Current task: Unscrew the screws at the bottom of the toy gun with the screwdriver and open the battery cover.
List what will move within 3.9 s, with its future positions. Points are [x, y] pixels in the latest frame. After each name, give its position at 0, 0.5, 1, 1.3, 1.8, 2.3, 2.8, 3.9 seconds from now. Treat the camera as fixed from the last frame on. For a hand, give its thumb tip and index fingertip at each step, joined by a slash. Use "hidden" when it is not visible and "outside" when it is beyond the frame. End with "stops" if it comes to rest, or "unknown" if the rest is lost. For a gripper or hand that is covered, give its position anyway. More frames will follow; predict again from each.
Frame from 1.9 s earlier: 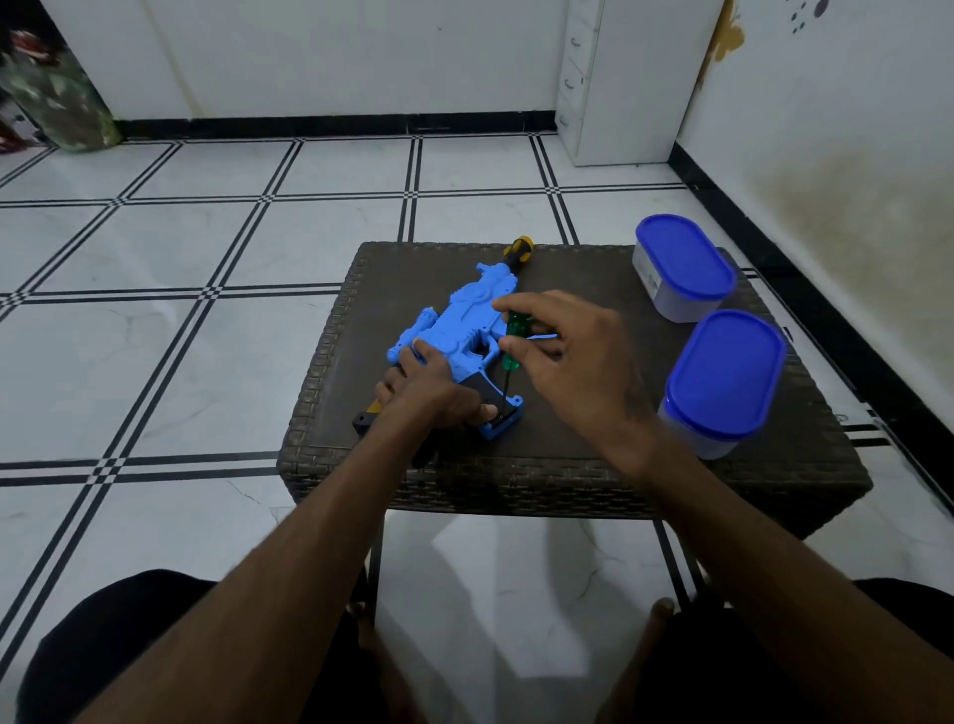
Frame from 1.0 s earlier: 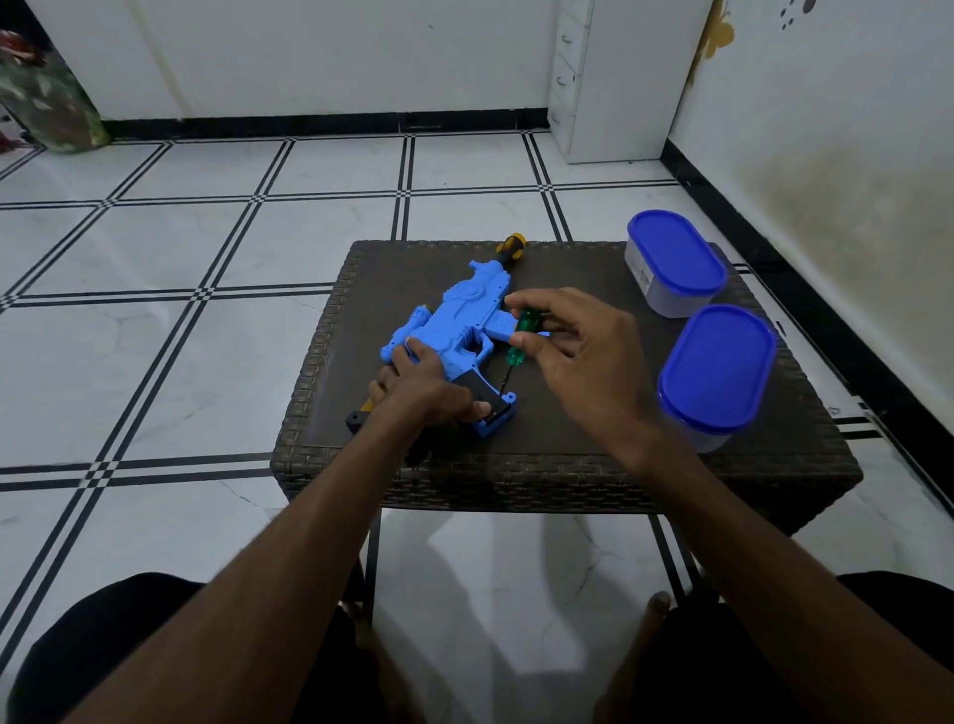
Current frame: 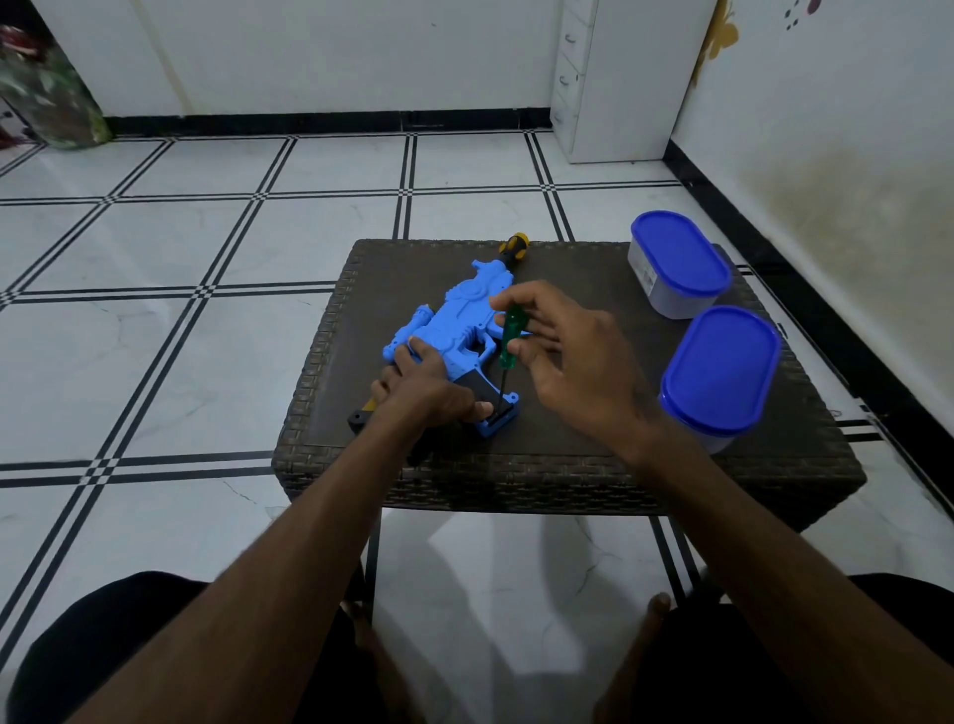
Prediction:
right hand: [514, 343]/[495, 299] [509, 341]/[477, 306] [506, 334]/[494, 310] [516, 327]/[503, 302] [513, 339]/[500, 303] [511, 325]/[482, 304] stops

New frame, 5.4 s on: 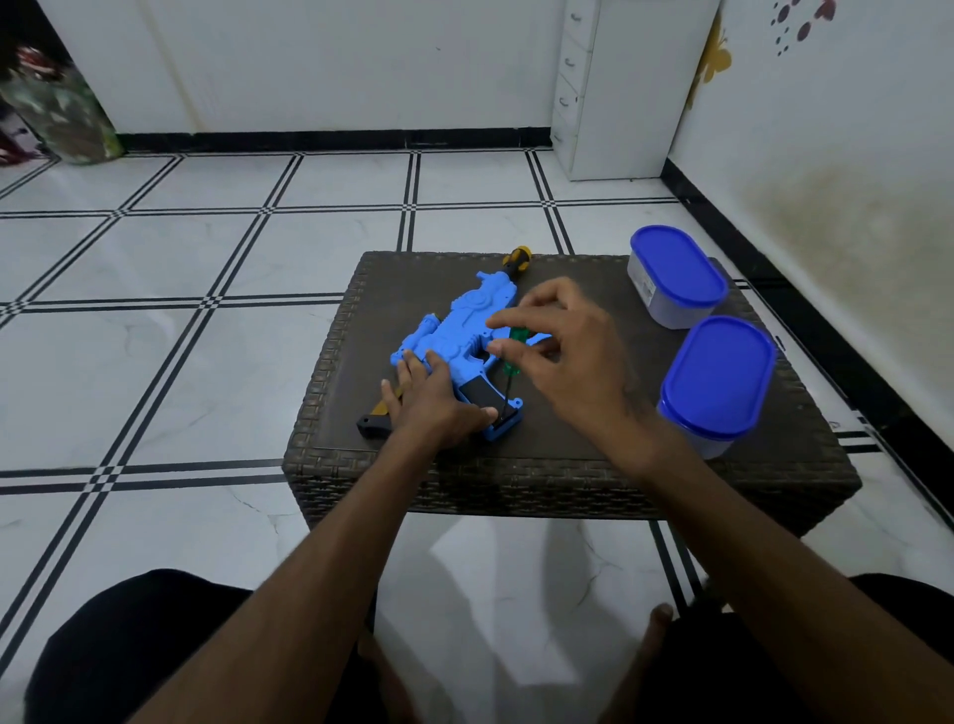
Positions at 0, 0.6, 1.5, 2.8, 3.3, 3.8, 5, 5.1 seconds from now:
right hand: [496, 340]/[489, 316] [508, 345]/[483, 311] [526, 327]/[510, 302] [529, 337]/[513, 309] [528, 338]/[513, 309] [495, 356]/[488, 348] [507, 326]/[486, 312] [486, 334]/[480, 314]

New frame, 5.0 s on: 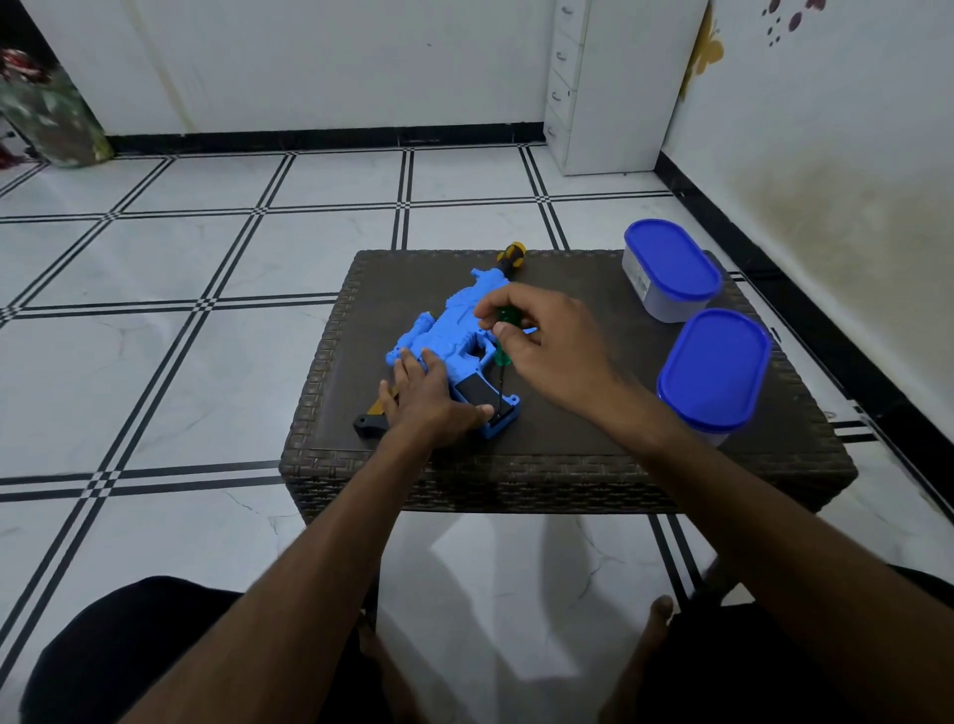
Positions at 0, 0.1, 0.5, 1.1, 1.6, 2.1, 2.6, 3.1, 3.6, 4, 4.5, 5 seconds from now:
blue toy gun: [456, 334] [456, 334] [456, 335] [455, 335] [456, 335] [436, 343] stops
left hand: [489, 407]/[422, 344] [488, 406]/[421, 344] [489, 406]/[422, 344] [488, 406]/[422, 345] [484, 404]/[426, 343] [492, 415]/[420, 376] stops
right hand: [502, 322]/[479, 309] [480, 331]/[473, 311] [505, 336]/[487, 306] [515, 336]/[501, 306] [503, 333]/[494, 310] [510, 340]/[498, 317] [496, 338]/[481, 303] [504, 344]/[500, 317] [511, 342]/[508, 313] [502, 344]/[491, 317] [488, 338]/[475, 309] [493, 337]/[471, 313]

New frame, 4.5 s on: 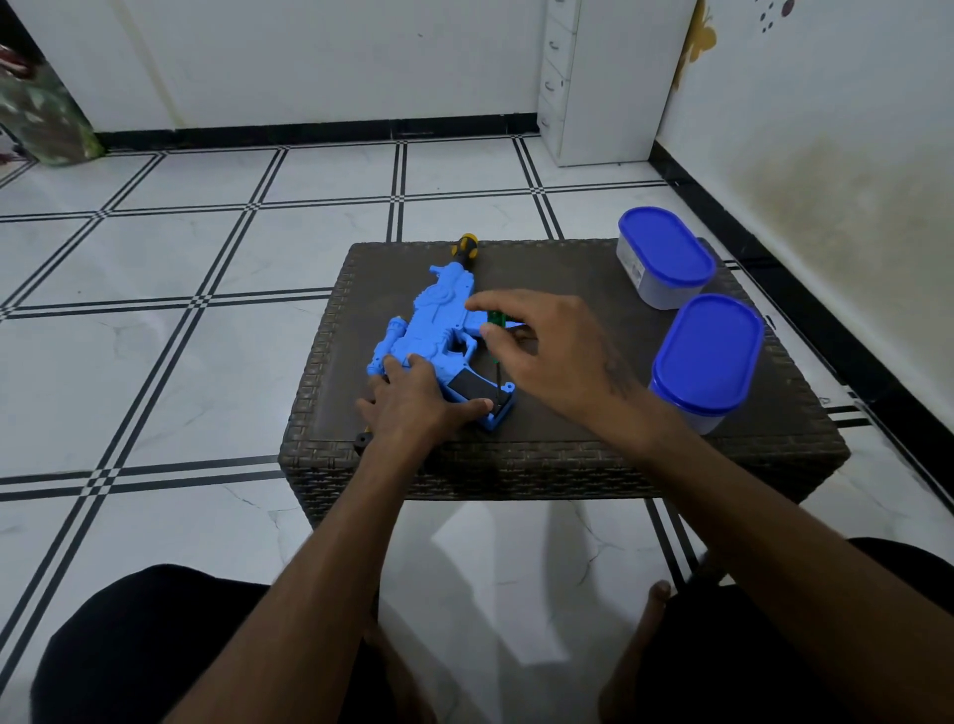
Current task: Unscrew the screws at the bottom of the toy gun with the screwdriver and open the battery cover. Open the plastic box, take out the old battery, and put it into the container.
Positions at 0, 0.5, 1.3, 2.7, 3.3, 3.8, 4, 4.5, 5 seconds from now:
blue toy gun: [431, 334] [432, 335] [432, 334] [431, 334] [412, 341] [400, 342] [391, 342] [387, 341] [379, 353]
green-handled screwdriver: [496, 352] [498, 354] [514, 346] [541, 370] [547, 365] stops
black battery cover: [475, 388] [475, 388] [475, 388] [475, 388] [465, 393] [487, 379] [493, 351] [488, 366] [499, 366]
blue oval lid: [668, 246] [668, 246] [668, 246] [668, 246] [668, 246] [668, 246] [668, 246] [668, 246] [652, 231]
left hand: [491, 401]/[420, 374] [490, 401]/[419, 372] [492, 400]/[420, 369] [431, 394]/[441, 349] [416, 396]/[429, 355] [400, 395]/[411, 352] [390, 395]/[404, 353] [418, 373]/[419, 345] [520, 331]/[535, 321]
right hand: [483, 325]/[470, 296] [488, 324]/[466, 301] [508, 322]/[492, 296] [515, 365]/[529, 376] [467, 391]/[486, 394] [484, 359]/[497, 352] [493, 339]/[500, 331] [500, 361]/[495, 358] [642, 254]/[657, 234]

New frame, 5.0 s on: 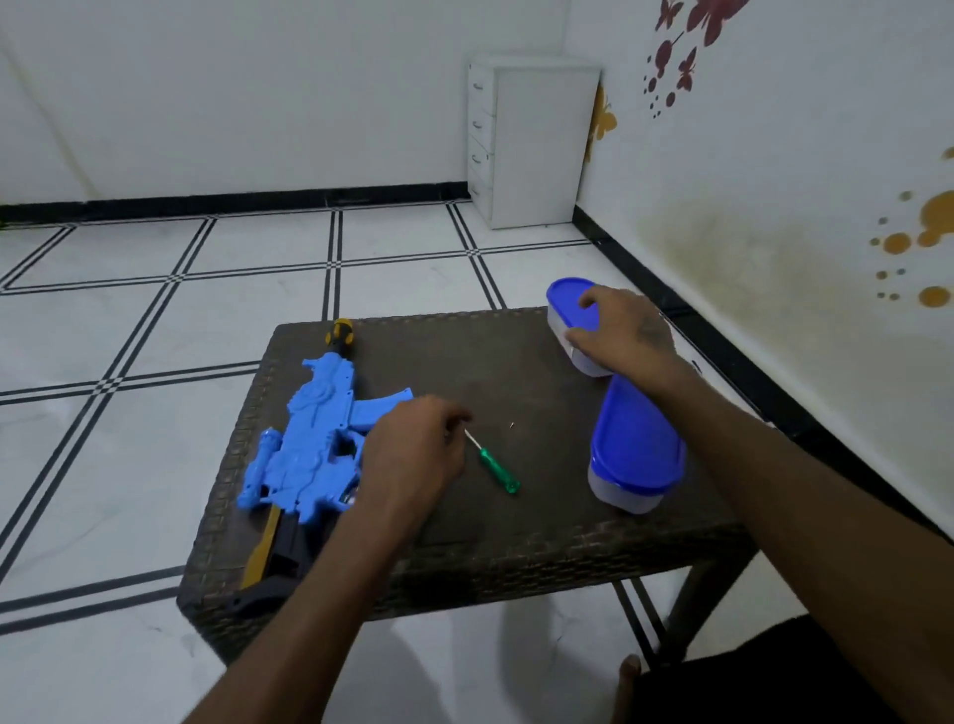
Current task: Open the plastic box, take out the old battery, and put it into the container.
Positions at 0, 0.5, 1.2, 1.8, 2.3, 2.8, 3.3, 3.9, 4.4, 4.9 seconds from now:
blue toy gun: [309, 455] [309, 455] [309, 455] [309, 455] [309, 455] [309, 455] [309, 455] [309, 455] [312, 434] [314, 437]
green-handled screwdriver: [493, 464] [493, 464] [493, 464] [493, 464] [493, 464] [493, 464] [493, 464] [493, 464] [479, 454] [438, 433]
clear plastic container: [581, 343] [545, 348] [546, 370] [545, 370] [557, 358] [539, 358] [560, 343] [536, 361] stops
blue oval lid: [577, 306] [548, 323] [551, 336] [552, 333] [557, 314] [479, 305] [524, 386] stops
left hand: [455, 420]/[470, 406] [506, 364]/[518, 344] [549, 367]/[504, 316] [555, 367]/[523, 318] [555, 342]/[533, 304] [449, 289]/[457, 308] [505, 286]/[520, 338] [396, 393]/[399, 386] [380, 500]/[385, 487] [376, 512]/[382, 476]
right hand: [570, 329]/[582, 309] [600, 363]/[566, 314] [574, 329]/[603, 337] [557, 325]/[592, 316] [571, 291]/[593, 313] [572, 370]/[571, 356] [597, 349]/[591, 339] [530, 366]/[513, 360] [496, 471]/[502, 455] [447, 403]/[448, 403]

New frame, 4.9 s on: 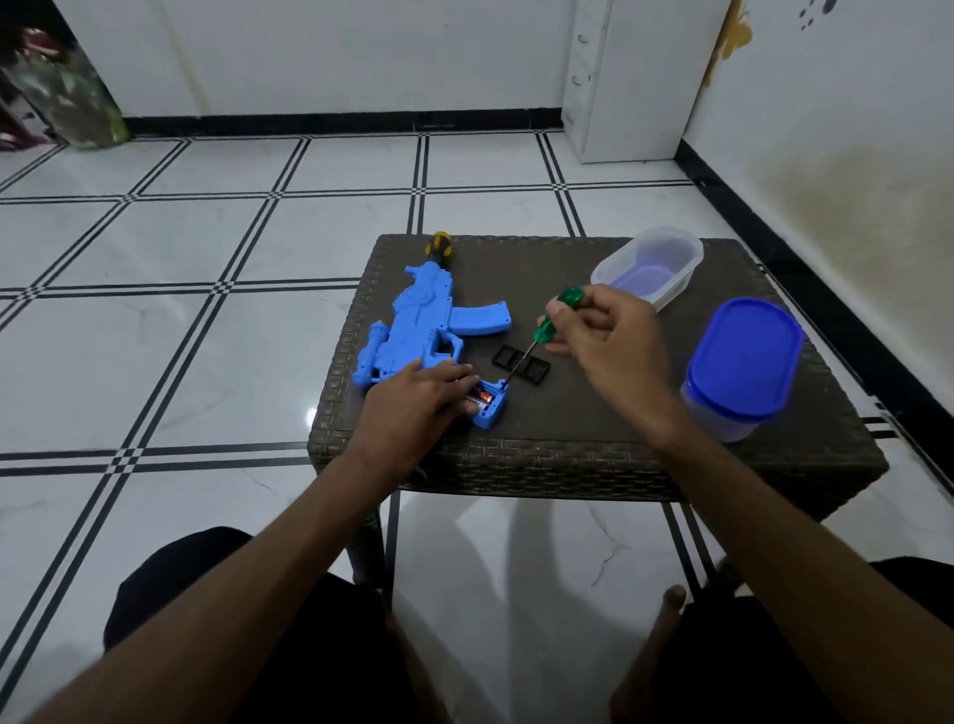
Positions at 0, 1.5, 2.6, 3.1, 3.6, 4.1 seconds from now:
blue toy gun: [414, 336] [417, 335] [414, 333] [442, 338] stops
green-handled screwdriver: [544, 331] [566, 364] [545, 313] [661, 229] [620, 248] [549, 348]
red battery: [481, 396] [481, 396] [514, 340] [630, 263] hidden hidden
left hand: [473, 402]/[478, 374] [475, 394]/[484, 356] [461, 401]/[443, 356] [487, 409]/[467, 364] [488, 411]/[479, 368] [480, 408]/[483, 386]
right hand: [555, 305]/[553, 308] [589, 343]/[583, 340] [535, 335]/[545, 325] [643, 263]/[667, 241] [606, 254]/[603, 271] [545, 312]/[541, 325]

